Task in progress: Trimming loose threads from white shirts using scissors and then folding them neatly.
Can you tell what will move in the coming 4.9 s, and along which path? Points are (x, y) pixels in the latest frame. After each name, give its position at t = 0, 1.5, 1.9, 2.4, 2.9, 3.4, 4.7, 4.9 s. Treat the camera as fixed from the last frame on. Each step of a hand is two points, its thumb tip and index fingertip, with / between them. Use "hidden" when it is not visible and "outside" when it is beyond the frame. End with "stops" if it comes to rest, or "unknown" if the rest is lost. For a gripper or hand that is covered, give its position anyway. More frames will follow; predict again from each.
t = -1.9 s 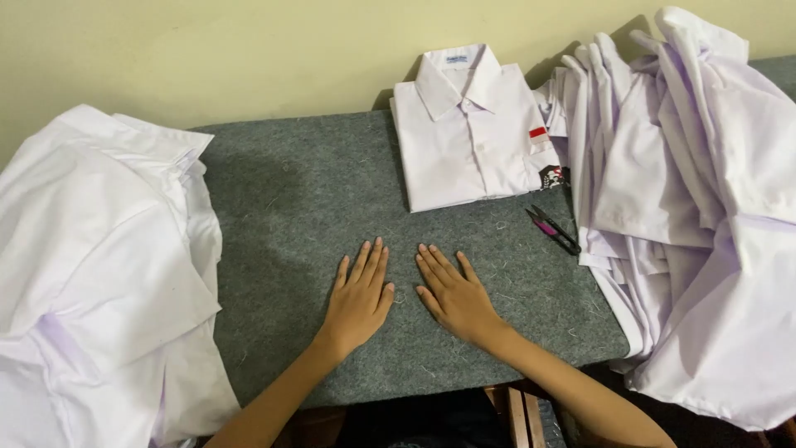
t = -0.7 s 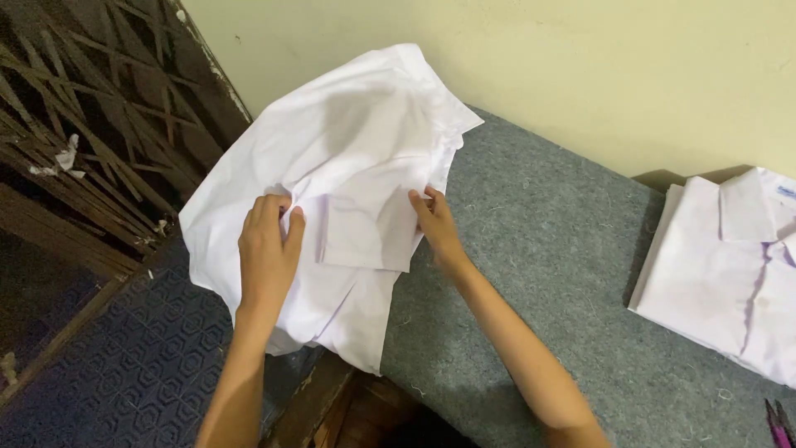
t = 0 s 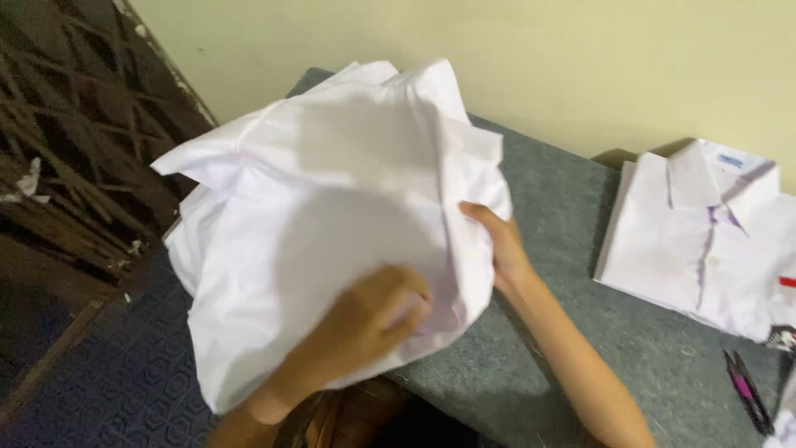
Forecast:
white collared shirt: (342, 236) (575, 320) (626, 348) (631, 357) (610, 366) (593, 380) (576, 357) (575, 355)
left hand: (425, 311)/(421, 306) (441, 275)/(472, 279) (492, 348)/(485, 314) (536, 383)/(514, 323) (435, 319)/(440, 312) (376, 282)/(369, 270) (490, 344)/(483, 329) (401, 247)/(407, 244)
right hand: (463, 209)/(462, 190) (631, 302)/(609, 281) outside (668, 412)/(650, 408) outside outside (751, 346)/(741, 365) (782, 361)/(774, 369)

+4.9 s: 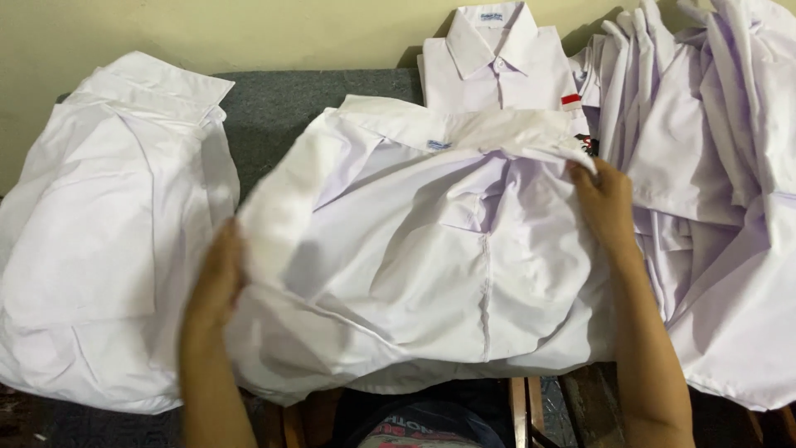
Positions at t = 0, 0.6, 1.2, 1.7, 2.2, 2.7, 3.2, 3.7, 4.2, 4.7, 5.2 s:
white collared shirt: (417, 249) (405, 262) (428, 271) (439, 269) (443, 253) (432, 273) (417, 276) (424, 265) (426, 263) (424, 256) (426, 255)
black and pink thread snips: (581, 205) (581, 205) (581, 205) (581, 205) (581, 205) (581, 205) (574, 192) (580, 188) (564, 182) (545, 178) (562, 169)
left hand: (228, 237)/(244, 230) (128, 239)/(145, 243) (371, 195)/(385, 164) (390, 209)/(392, 187) (344, 162)/(318, 135) (372, 172)/(372, 153) (524, 191)/(541, 182) (523, 189)/(521, 184) (514, 183)/(506, 177) (503, 183)/(499, 183) (499, 181)/(494, 181)
right hand: (574, 168)/(574, 176) (578, 165)/(602, 195) (495, 195)/(499, 152) (514, 208)/(517, 198) (548, 207)/(548, 205) (549, 229)/(544, 229) (563, 207)/(576, 190) (562, 203)/(578, 194) (513, 195)/(521, 179) (512, 191)/(515, 186) (520, 180)/(520, 178)

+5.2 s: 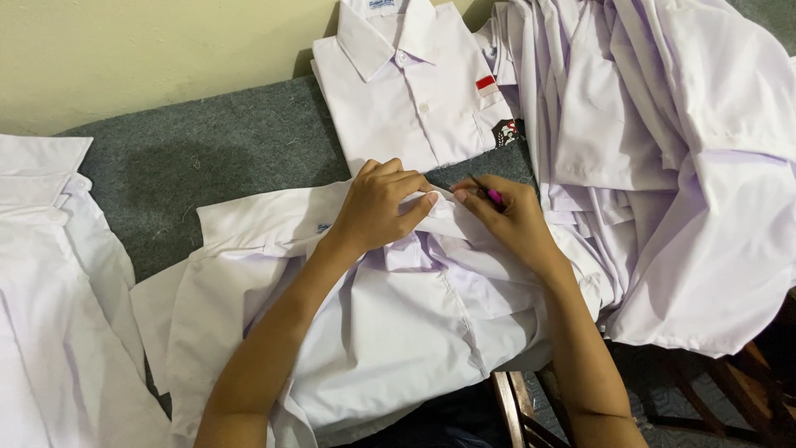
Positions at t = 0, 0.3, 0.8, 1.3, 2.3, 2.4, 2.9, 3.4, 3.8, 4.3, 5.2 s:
black and pink thread snips: (491, 195) (477, 208) (473, 204) (475, 198) (456, 202) (457, 202) (472, 198) (529, 191) (511, 216) (516, 220) (495, 238)
left hand: (431, 198)/(427, 197) (434, 198)/(428, 197) (436, 197)/(428, 197) (437, 191)/(433, 194) (440, 194)/(433, 200) (440, 193)/(434, 199) (438, 191)/(435, 195) (430, 138)/(421, 136) (447, 189)/(448, 178) (417, 308)/(416, 298) (441, 222)/(446, 231)
right hand: (452, 195)/(452, 192) (449, 208)/(451, 202) (445, 206)/(450, 197) (465, 216)/(456, 179) (460, 212)/(456, 192) (460, 212)/(455, 193) (467, 208)/(467, 187) (499, 196)/(509, 168) (485, 244)/(501, 210) (506, 233)/(510, 207) (467, 235)/(467, 223)

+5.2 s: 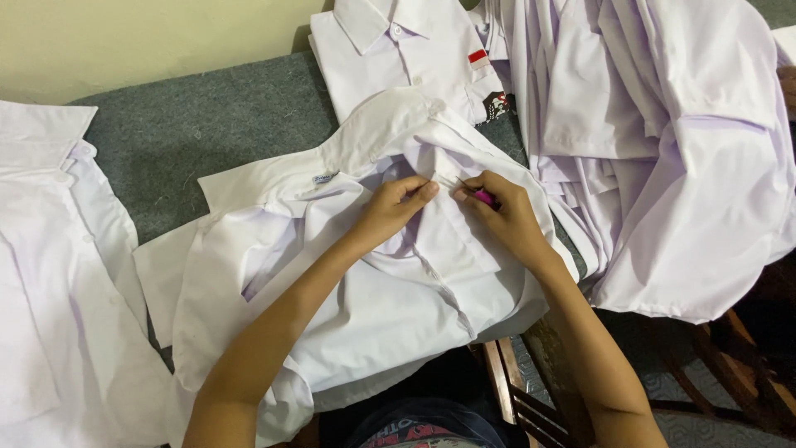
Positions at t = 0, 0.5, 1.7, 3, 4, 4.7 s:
black and pink thread snips: (481, 195) (486, 199) (465, 201) (509, 201) (499, 230) (497, 212)
left hand: (432, 187)/(437, 197) (432, 190)/(438, 199) (427, 186)/(433, 198) (438, 185)/(439, 183) (465, 165)/(467, 141) (489, 131)/(494, 115)
right hand: (456, 197)/(456, 186) (458, 197)/(461, 191) (463, 211)/(462, 196) (486, 227)/(487, 188) (473, 237)/(470, 222) (488, 222)/(490, 202)

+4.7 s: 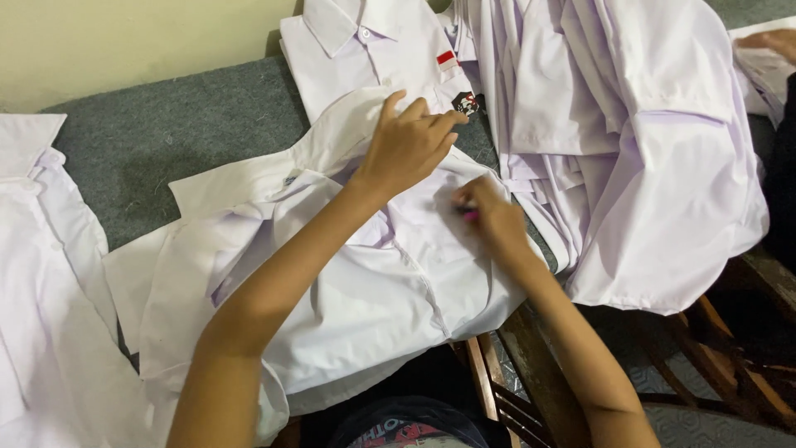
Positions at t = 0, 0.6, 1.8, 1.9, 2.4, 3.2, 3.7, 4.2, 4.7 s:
white collared shirt: (336, 264) (339, 262) (326, 263) (327, 264) (321, 260) (313, 251) (317, 261) (305, 259) (289, 253)
black and pink thread snips: (469, 213) (480, 188) (424, 243) (423, 240) (429, 245) (490, 243) (496, 229) (486, 225) (468, 219)
left hand: (455, 132)/(459, 117) (377, 217)/(374, 203) (382, 243)/(379, 233) (383, 234)/(379, 226) (343, 141)/(347, 142) (302, 243)/(305, 234) (312, 317)/(283, 298) (340, 291)/(325, 297) (272, 230)/(263, 220)
right hand: (461, 222)/(462, 203) (450, 188)/(455, 179) (399, 260)/(403, 262) (395, 256)/(400, 261) (406, 260)/(404, 238) (462, 254)/(481, 263) (460, 230)/(467, 236) (454, 219)/(458, 226) (440, 211)/(446, 211)

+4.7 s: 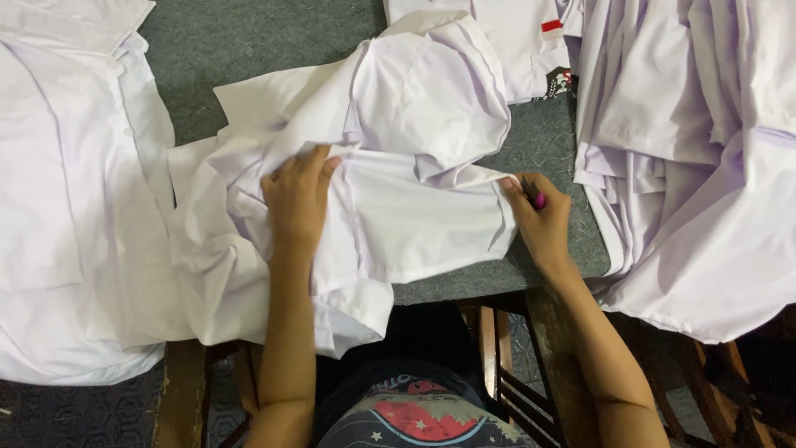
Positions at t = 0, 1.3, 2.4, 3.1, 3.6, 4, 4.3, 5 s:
white collared shirt: (348, 187) (336, 190) (331, 190) stops
black and pink thread snips: (534, 195) (499, 271) (498, 246) (488, 256) (487, 255) (485, 254) (496, 252) (519, 226)
left hand: (339, 160)/(331, 148) (441, 323)/(439, 271) (468, 247)/(455, 246) (469, 249)/(454, 244) (463, 241)/(456, 241) (458, 235)/(455, 238) (457, 236)/(458, 243) (478, 300)/(478, 296)
right hand: (507, 181)/(511, 183) (505, 270)/(469, 245) (499, 259)/(498, 237) (483, 265)/(484, 247) (477, 261)/(478, 248) (478, 261)/(478, 250) (487, 260)/(490, 242) (486, 246)/(511, 242)

